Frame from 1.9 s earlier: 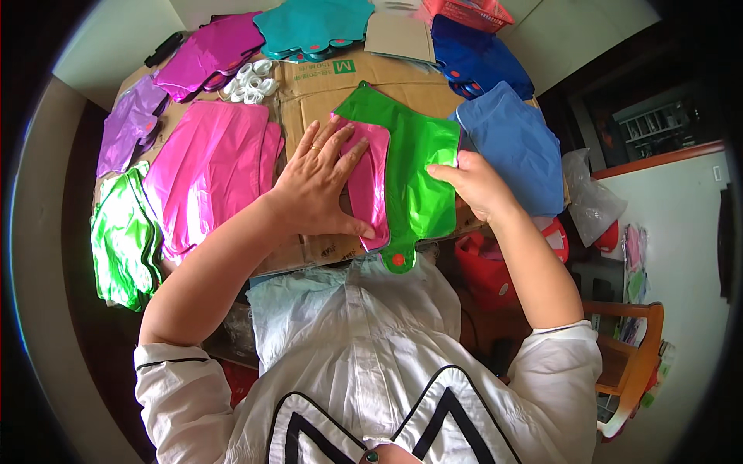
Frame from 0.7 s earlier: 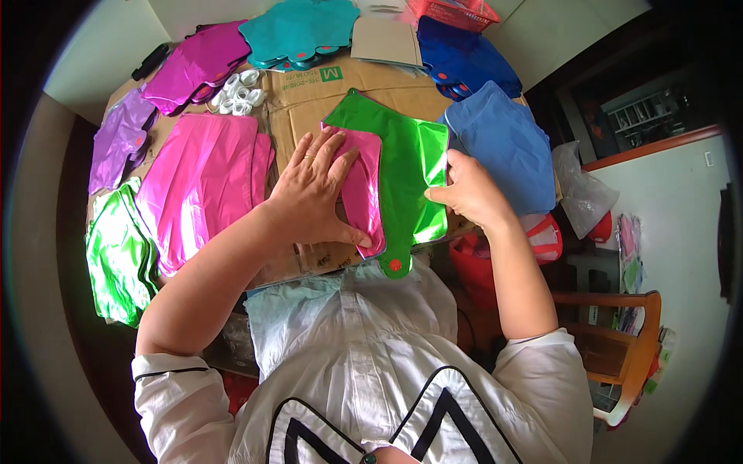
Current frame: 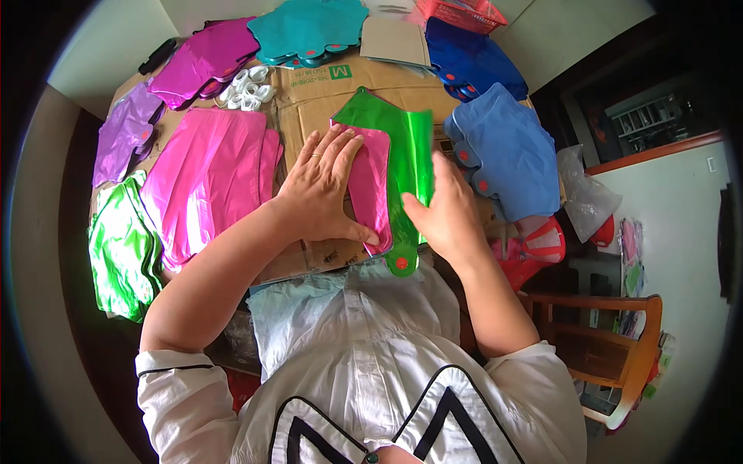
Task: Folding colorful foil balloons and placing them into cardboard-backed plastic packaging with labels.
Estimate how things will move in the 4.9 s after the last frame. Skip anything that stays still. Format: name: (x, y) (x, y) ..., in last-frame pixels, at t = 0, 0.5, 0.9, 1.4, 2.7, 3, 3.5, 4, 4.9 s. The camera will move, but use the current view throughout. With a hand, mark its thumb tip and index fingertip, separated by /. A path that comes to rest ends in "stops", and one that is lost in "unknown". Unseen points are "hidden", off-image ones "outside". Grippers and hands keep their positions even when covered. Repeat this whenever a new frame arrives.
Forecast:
pink and green foil balloon bundle: (389, 176) (399, 182) (376, 175) (367, 156) (377, 180) (370, 184) (371, 182) (371, 180) (381, 181)
left hand: (371, 240)/(358, 135) (372, 240)/(359, 134) (371, 241)/(356, 131) (369, 242)/(354, 132) (371, 240)/(367, 150) (372, 241)/(364, 151) unknown
right hand: (411, 195)/(432, 151) (432, 176)/(438, 162) (396, 179)/(397, 164) (372, 174)/(374, 164) (391, 151)/(381, 130) (371, 214)/(379, 155) (416, 248)/(410, 193) (375, 205)/(388, 148) (390, 155)/(393, 166)

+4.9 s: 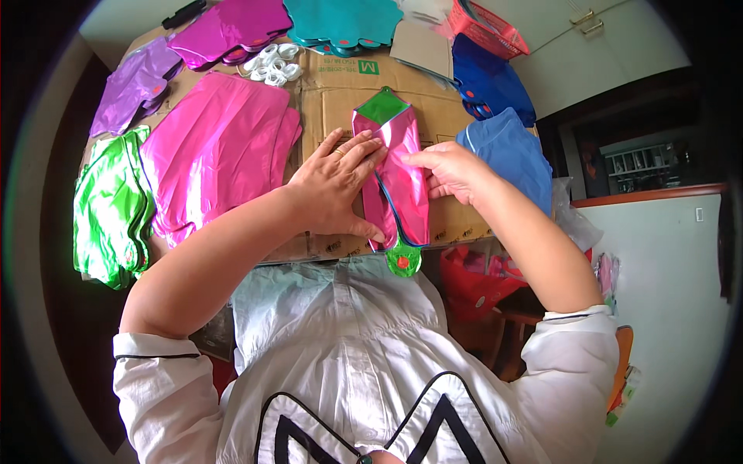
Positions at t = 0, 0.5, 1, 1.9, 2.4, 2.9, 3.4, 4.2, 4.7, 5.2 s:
pink and green foil balloon bundle: (392, 180) (404, 162) (414, 188) (404, 275) (409, 262) (393, 235) (392, 233) (412, 284) (420, 277) (410, 193)
left hand: (380, 239)/(385, 144) (384, 185)/(355, 99) (402, 201)/(408, 198) (390, 238)/(413, 228) (395, 259)/(413, 237) (372, 214)/(386, 209) (374, 233)/(373, 240) (352, 242)/(392, 223) (365, 251)/(399, 236) (369, 212)/(373, 181)
right hand: (405, 157)/(404, 167) (416, 160)/(412, 161) (425, 201)/(416, 200) (442, 244)/(431, 234) (466, 224)/(448, 238) (425, 239)/(421, 215) (422, 238)/(408, 245) (452, 248)/(438, 241) (455, 238)/(443, 226) (424, 220)/(418, 208)

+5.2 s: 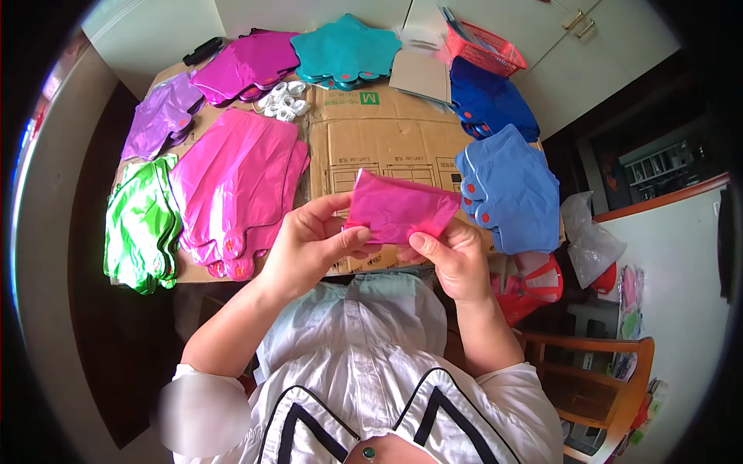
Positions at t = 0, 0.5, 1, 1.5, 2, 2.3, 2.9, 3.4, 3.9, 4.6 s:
pink and green foil balloon bundle: (401, 211) (397, 216) (415, 224) (476, 202) (495, 204) (494, 205) (489, 209) (507, 195) (466, 168) (499, 155)
cardboard backing card with blue barcode flap: (420, 75) (420, 75) (420, 75) (420, 75) (423, 75) (426, 76) (426, 73) (435, 72) (454, 106) (465, 116)
left hand: (362, 229)/(368, 202) (360, 233)/(366, 202) (370, 237)/(379, 202) (389, 89)/(399, 82) (393, 88)/(392, 88) (407, 95)/(400, 91) (410, 91)/(405, 90) (421, 93)/(413, 89) (426, 131)/(423, 124) (446, 123)/(451, 119)
right hand: (415, 235)/(410, 225) (416, 233)/(401, 234) (424, 246)/(412, 232) (483, 214)/(481, 208) (498, 213)/(495, 208) (499, 215)/(496, 208) (494, 218)/(491, 213) (513, 207)/(509, 203) (472, 176)/(477, 166) (503, 163)/(503, 156)

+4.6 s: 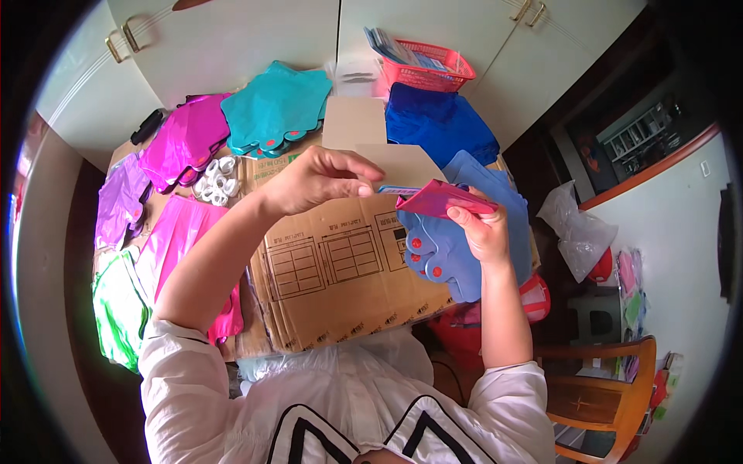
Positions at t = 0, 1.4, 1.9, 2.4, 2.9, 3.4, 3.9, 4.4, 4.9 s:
pink and green foil balloon bundle: (443, 201) (465, 200) (373, 313) (341, 345) (339, 335) (318, 339) (317, 340) (315, 335) (327, 327)
cardboard backing card with blue barcode flap: (397, 166) (406, 119) (330, 338) (334, 312) (342, 304) (346, 303) (341, 300) (344, 298) (328, 293)
left hand: (369, 187)/(378, 177) (362, 130)/(365, 119) (304, 381)/(300, 373) (328, 368)/(329, 352) (326, 353)/(325, 347) (323, 347)/(324, 343) (326, 349)/(329, 340) (325, 349)/(326, 337) (331, 350)/(330, 339)
right hand: (448, 209)/(449, 201) (473, 211)/(473, 200) (383, 326)/(381, 320) (350, 356)/(351, 348) (354, 359)/(359, 343) (323, 363)/(303, 316) (325, 368)/(303, 319) (324, 340)/(293, 321) (345, 352)/(313, 321)

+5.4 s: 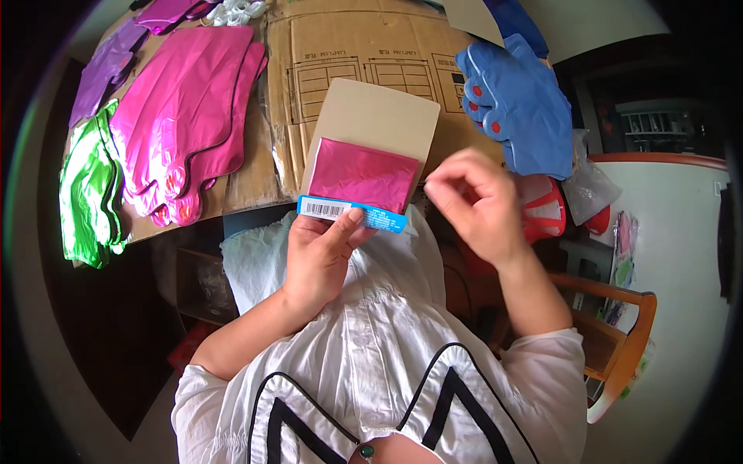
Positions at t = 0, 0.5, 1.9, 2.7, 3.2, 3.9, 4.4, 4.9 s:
pink and green foil balloon bundle: (363, 176) (364, 176) (324, 195) (319, 193) (318, 192) (338, 188) (308, 197) (317, 209)
cardboard backing card with blue barcode flap: (371, 137) (371, 134) (365, 131) (365, 133) (366, 134) (347, 151) (322, 155) (333, 167)
left hand: (353, 211)/(354, 196) (356, 211)/(356, 197) (347, 207)/(361, 196) (334, 221)/(355, 204) (344, 213)/(353, 202) (325, 220)/(334, 213) (292, 222)/(296, 213) (297, 229)/(300, 216)
right hand: (434, 187)/(436, 183) (397, 212)/(400, 219) (353, 226)/(312, 170) (347, 215)/(310, 168) (356, 206)/(309, 167) (384, 64)/(363, 61) outside outside

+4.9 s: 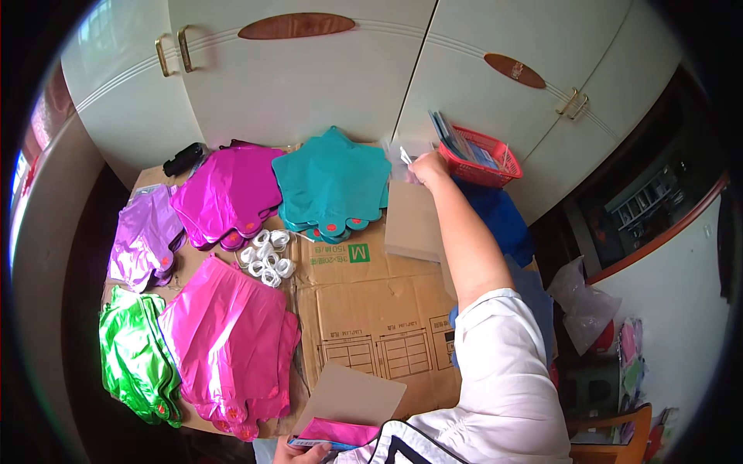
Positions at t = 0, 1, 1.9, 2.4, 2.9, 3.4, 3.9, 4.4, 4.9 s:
pink and green foil balloon bundle: (339, 433) (327, 441) (324, 447) (332, 440) (355, 438) (359, 447) outside (347, 442) (348, 439)
cardboard backing card with blue barcode flap: (351, 404) (340, 414) (333, 420) (337, 414) (359, 416) (365, 422) (353, 445) (347, 414) (347, 411)
clear plastic bag: (403, 159) (365, 314) (358, 358) (358, 373) stops
small white ribbon coil: hidden hidden hidden hidden hidden hidden hidden (281, 273) (313, 264)
left hand: (325, 446)/(327, 436) (315, 453)/(322, 450) (315, 462)/(319, 453) (321, 458)/(327, 451) (344, 454)/(348, 454) (346, 462)/(346, 452) (327, 461)/(328, 452) (334, 456)/(331, 444) (334, 452)/(332, 440)
right hand: (407, 170)/(411, 173) (403, 298)/(401, 306) (370, 358)/(358, 350) (391, 446)/(395, 442) (363, 449)/(358, 450) (365, 462)/(366, 451) outside (293, 287)/(288, 278) (325, 270)/(324, 269)

